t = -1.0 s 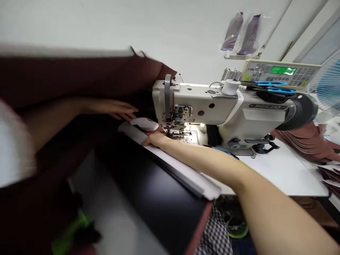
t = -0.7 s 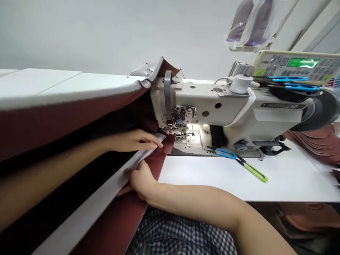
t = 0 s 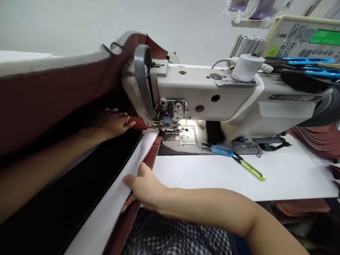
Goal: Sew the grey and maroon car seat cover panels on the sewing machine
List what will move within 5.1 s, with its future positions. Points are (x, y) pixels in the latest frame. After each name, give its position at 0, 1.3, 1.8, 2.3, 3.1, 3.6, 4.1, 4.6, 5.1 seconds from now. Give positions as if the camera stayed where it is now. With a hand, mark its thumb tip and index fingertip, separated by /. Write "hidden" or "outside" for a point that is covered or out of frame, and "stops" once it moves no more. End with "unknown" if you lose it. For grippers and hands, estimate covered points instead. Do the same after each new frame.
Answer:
grey and maroon car seat cover: (80, 135) (81, 136) (75, 138) (75, 145) (71, 155) (69, 161) (69, 158) (58, 158) (63, 159)
left hand: (137, 122)/(136, 123) (149, 146)/(158, 144) (150, 148)/(159, 142) (151, 149)/(160, 143) unknown
right hand: (125, 182)/(123, 172) (115, 212)/(108, 209) (115, 215)/(107, 207) (114, 216)/(102, 204) unknown

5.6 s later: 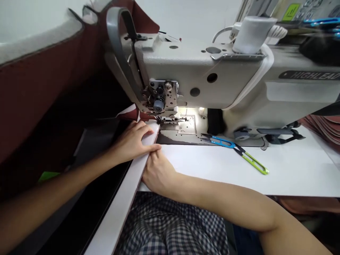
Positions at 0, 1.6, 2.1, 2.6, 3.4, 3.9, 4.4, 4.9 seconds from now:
grey and maroon car seat cover: (69, 127) (30, 131) (2, 189) outside (25, 191) (37, 186) (39, 193) (27, 186)
left hand: (157, 143)/(152, 136) (146, 116)/(142, 117) unknown
right hand: (144, 174)/(145, 164) (149, 179)/(150, 178) (135, 205)/(136, 200) unknown

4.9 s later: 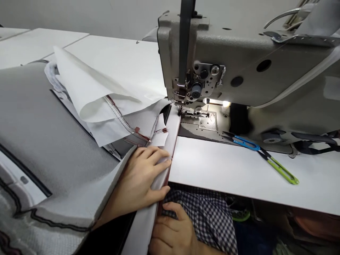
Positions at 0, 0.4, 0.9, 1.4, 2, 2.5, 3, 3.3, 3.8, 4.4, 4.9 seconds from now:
grey and maroon car seat cover: (66, 149) (71, 142) (83, 121) (90, 112) (89, 103) (66, 92) (49, 106) (74, 107) (94, 102) (104, 85) (114, 87)
left hand: (165, 182)/(171, 168) (167, 171)/(176, 155) (173, 152)/(178, 139) (176, 136)/(180, 125) (177, 122)/(176, 119) unknown
right hand: (151, 237)/(151, 247) (159, 212)/(162, 222) (171, 182)/(170, 195) (172, 173)/(176, 180) (177, 159)/(175, 163) (169, 171)/(168, 169) (169, 173)/(165, 166) (167, 178)/(167, 173) (168, 172)/(166, 165) (172, 153)/(171, 150) (176, 159)/(169, 149)

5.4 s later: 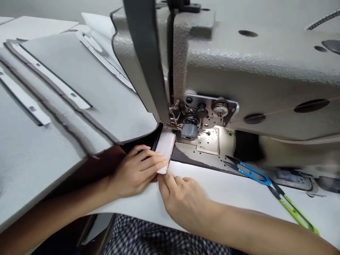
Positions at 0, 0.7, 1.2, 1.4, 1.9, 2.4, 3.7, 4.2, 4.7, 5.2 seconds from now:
grey and maroon car seat cover: (72, 110) (78, 93) (73, 93) (76, 94) (79, 93) (85, 89) hidden hidden hidden outside
left hand: (158, 170)/(168, 164) (166, 142)/(173, 141) (162, 142)/(171, 141) (159, 142)/(167, 143) (160, 145)/(167, 149) (167, 139)/(169, 141) unknown
right hand: (169, 189)/(161, 175) (167, 166)/(165, 150) (180, 145)/(172, 142) (176, 144)/(170, 143) (177, 146)/(171, 145) (185, 150)/(173, 140) (182, 145)/(171, 144) (185, 148)/(173, 148) (153, 166)/(124, 163) (116, 108)/(126, 99)

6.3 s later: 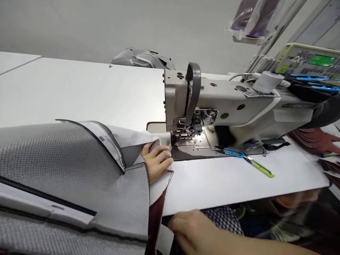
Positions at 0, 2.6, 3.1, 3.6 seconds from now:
grey and maroon car seat cover: (80, 181) (105, 173) (122, 165) (117, 165)
right hand: (174, 219)/(166, 224) (178, 161)/(168, 156) (178, 166)/(176, 169) (181, 163)/(177, 167)

